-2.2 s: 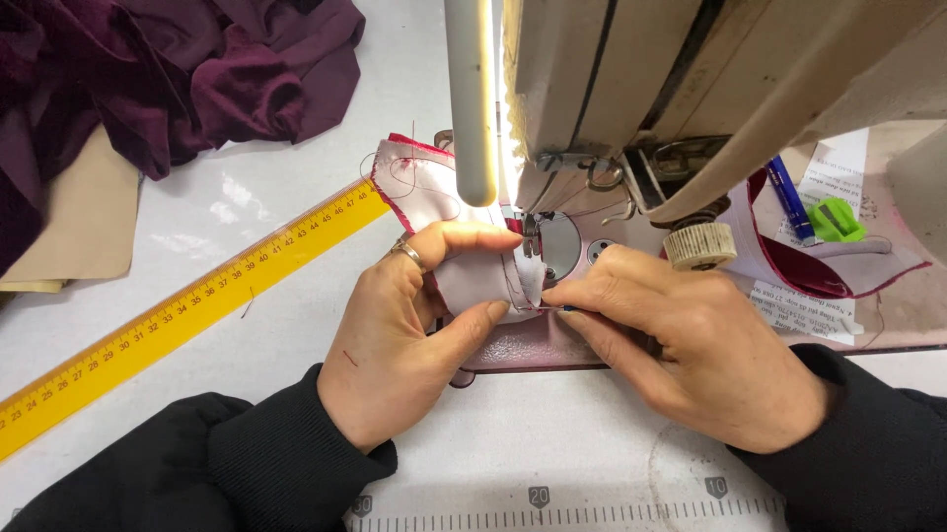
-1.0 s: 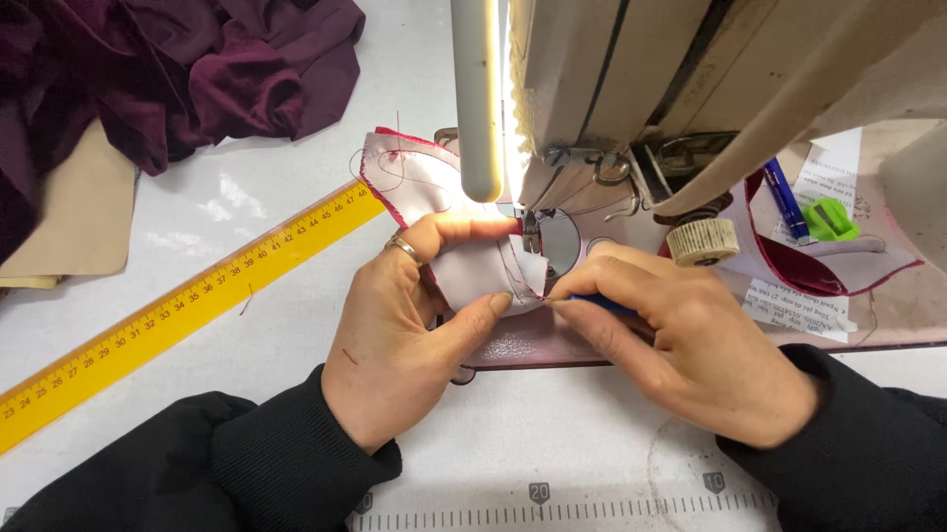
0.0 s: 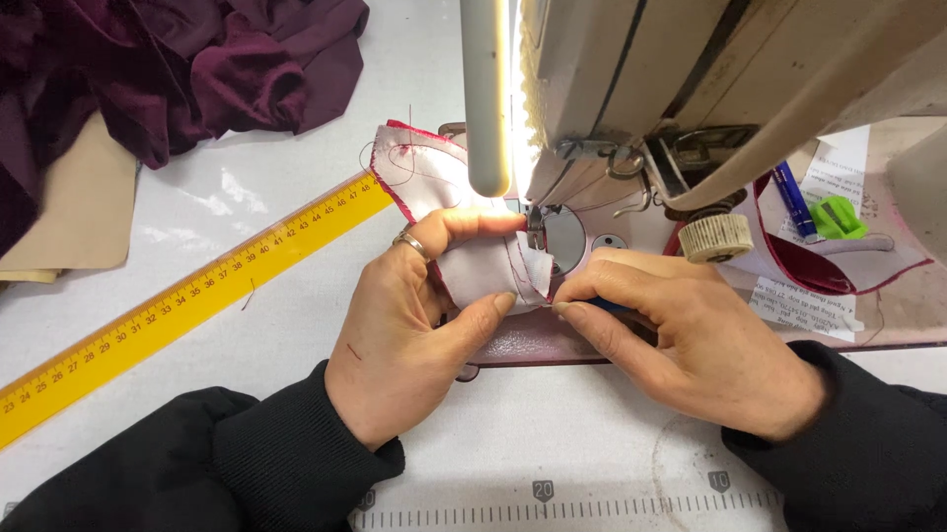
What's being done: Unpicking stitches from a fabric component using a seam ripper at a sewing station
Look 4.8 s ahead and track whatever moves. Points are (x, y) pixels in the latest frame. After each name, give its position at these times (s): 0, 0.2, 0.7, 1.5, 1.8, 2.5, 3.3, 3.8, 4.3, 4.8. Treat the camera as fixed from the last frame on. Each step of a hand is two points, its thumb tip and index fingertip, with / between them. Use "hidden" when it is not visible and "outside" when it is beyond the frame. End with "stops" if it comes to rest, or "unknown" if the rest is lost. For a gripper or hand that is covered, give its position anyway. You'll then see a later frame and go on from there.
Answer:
blue seam ripper: (607, 306) (607, 308) (593, 305) (606, 290) (608, 282) (606, 309) (611, 305) (622, 303) (615, 306) (614, 305)
left hand: (514, 298)/(520, 226) (515, 300)/(521, 227) (523, 304)/(528, 234) (522, 311)/(533, 262) (515, 300)/(518, 264) (519, 309)/(542, 274) (522, 313)/(527, 268) (517, 302)/(517, 260) stops
right hand: (569, 310)/(565, 322) (568, 309)/(561, 319) (540, 323)/(554, 309) (564, 306)/(572, 295) (591, 289)/(565, 281) (556, 318)/(540, 305) (561, 309)/(562, 316) (576, 304)/(566, 304) (570, 307)/(567, 310) (569, 306)/(566, 309)

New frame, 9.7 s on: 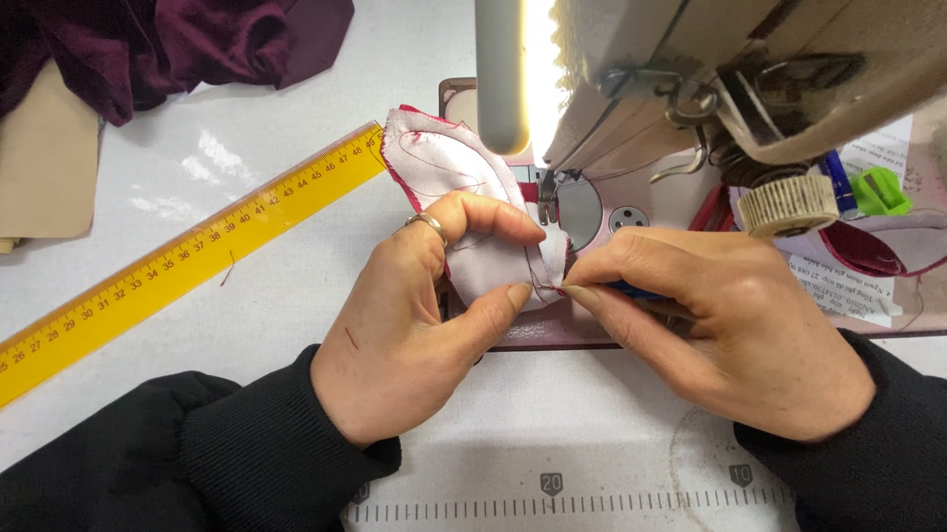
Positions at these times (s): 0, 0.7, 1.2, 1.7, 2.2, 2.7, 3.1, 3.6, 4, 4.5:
blue seam ripper: (630, 291) (640, 310) (634, 287) (635, 284) (627, 284) (626, 284) (635, 290) stops

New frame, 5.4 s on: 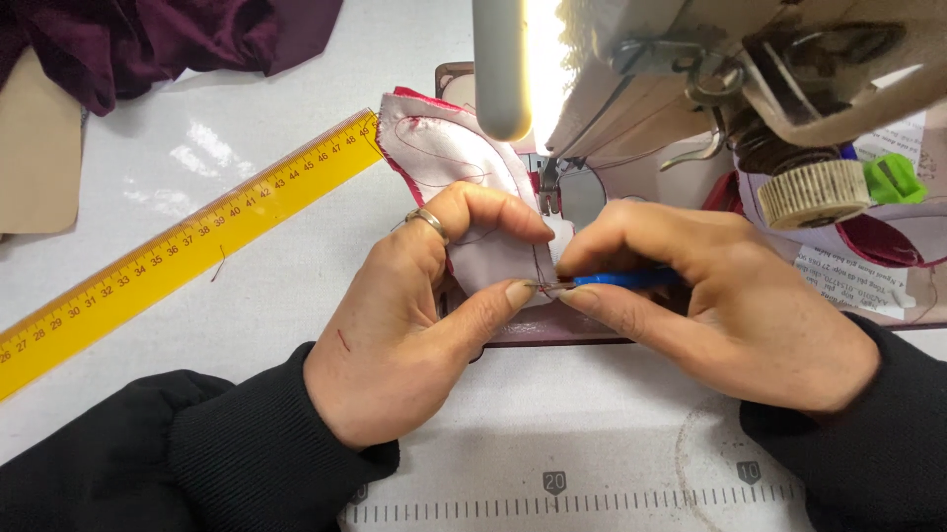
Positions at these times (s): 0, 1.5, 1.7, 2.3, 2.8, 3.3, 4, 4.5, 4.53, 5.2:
white and burgundy fabric piece: (484, 244) (476, 236) (476, 238) (484, 244) (478, 241) (482, 246) (478, 242) (489, 253) (489, 253) (478, 220)
blue seam ripper: (616, 279) (650, 311) (650, 308) (608, 318) (625, 316) (600, 329) (626, 314) (576, 348) (578, 350) (676, 299)
left hand: (526, 287)/(537, 238) (519, 265)/(519, 218) (519, 268)/(519, 218) (525, 277)/(533, 233) (521, 273)/(527, 229) (524, 277)/(531, 232) (518, 272)/(525, 232) (519, 287)/(539, 244) (518, 288)/(540, 245) (509, 280)/(493, 204)
right hand: (573, 292)/(570, 285) (545, 334)/(580, 289) (565, 287)/(579, 294) (584, 285)/(558, 283) (553, 318)/(563, 293) (573, 304)/(550, 296) (555, 333)/(561, 285) (580, 303)/(545, 298) (584, 301)/(545, 297) (610, 321)/(618, 328)

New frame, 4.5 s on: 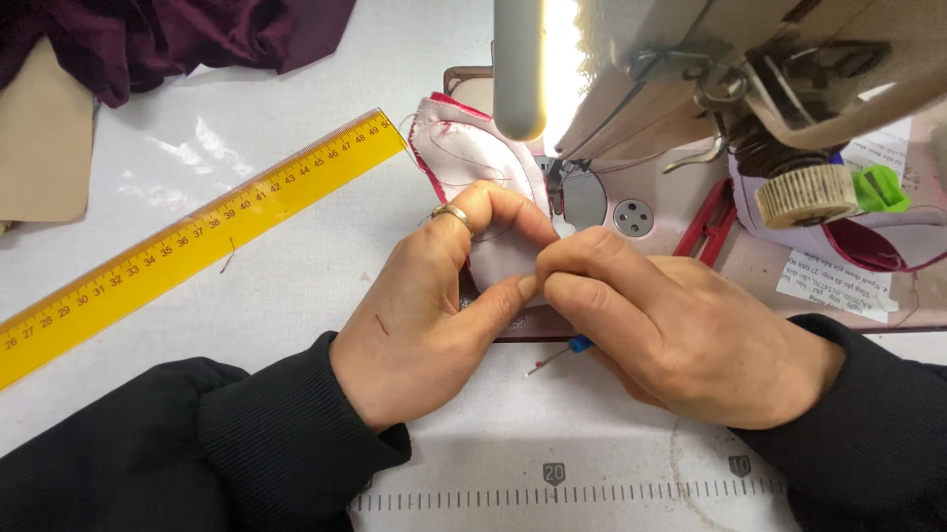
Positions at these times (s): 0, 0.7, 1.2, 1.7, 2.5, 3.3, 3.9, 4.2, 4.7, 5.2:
white and burgundy fabric piece: (497, 248) (489, 216) (553, 352) (553, 352) (551, 362) (548, 364) (548, 364) (548, 364) (547, 365) (551, 357)
blue seam ripper: (580, 343) (674, 295) (664, 300) (659, 317) (658, 316) (658, 316) (659, 317) (655, 318) (650, 363) (669, 329)
left hand: (524, 282)/(546, 241) (517, 274)/(505, 200) (531, 396)/(553, 390) (551, 372)/(545, 361) (544, 326)/(538, 327) (545, 329)/(541, 328) (545, 330)/(543, 327) (545, 334)/(543, 327) (548, 334)/(543, 327) (576, 385)/(555, 331)
right hand: (587, 296)/(549, 292) (612, 315)/(618, 323) (624, 307)/(595, 317) (628, 328)/(608, 338) (631, 331)/(615, 340) (628, 330)/(606, 340) (634, 329)/(609, 342) (631, 330)/(605, 339) (628, 375)/(618, 393) (657, 349)/(598, 341)

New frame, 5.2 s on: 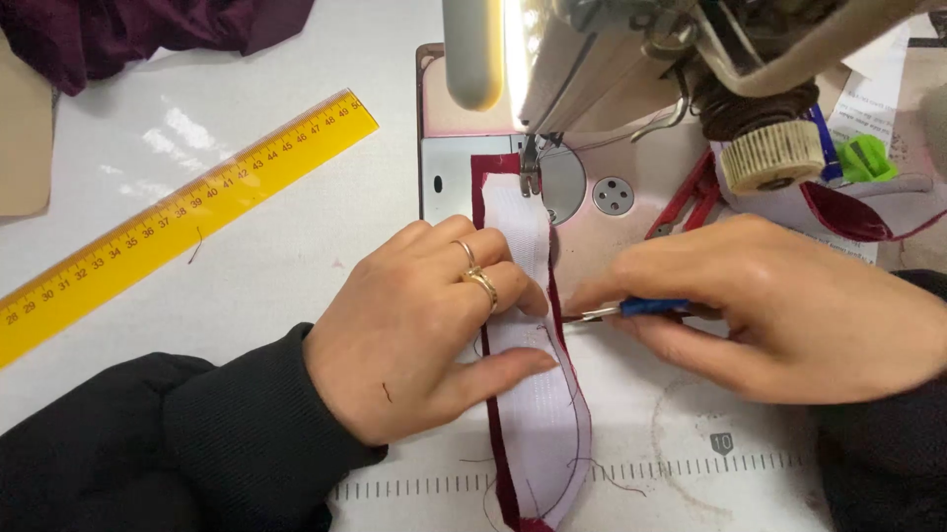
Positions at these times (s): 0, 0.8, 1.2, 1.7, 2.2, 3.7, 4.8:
white and burgundy fabric piece: (527, 340) (528, 406) (527, 352) (526, 349) (481, 307) (467, 259) (470, 259)
blue seam ripper: (645, 307) (632, 318) (644, 300) (639, 281) (623, 293) (632, 276) (631, 280)
left hand: (553, 367)/(531, 314) (561, 377)/(532, 354) (505, 337)/(514, 330) (523, 320)/(469, 287) (495, 233)/(471, 225) (506, 278)/(539, 227) (508, 279)/(542, 228)
right hand: (633, 328)/(574, 322) (627, 334)/(546, 314) (605, 334)/(580, 323) (593, 304)/(609, 315) (538, 326)/(582, 348) (571, 280)/(547, 288) (566, 283)/(548, 284)

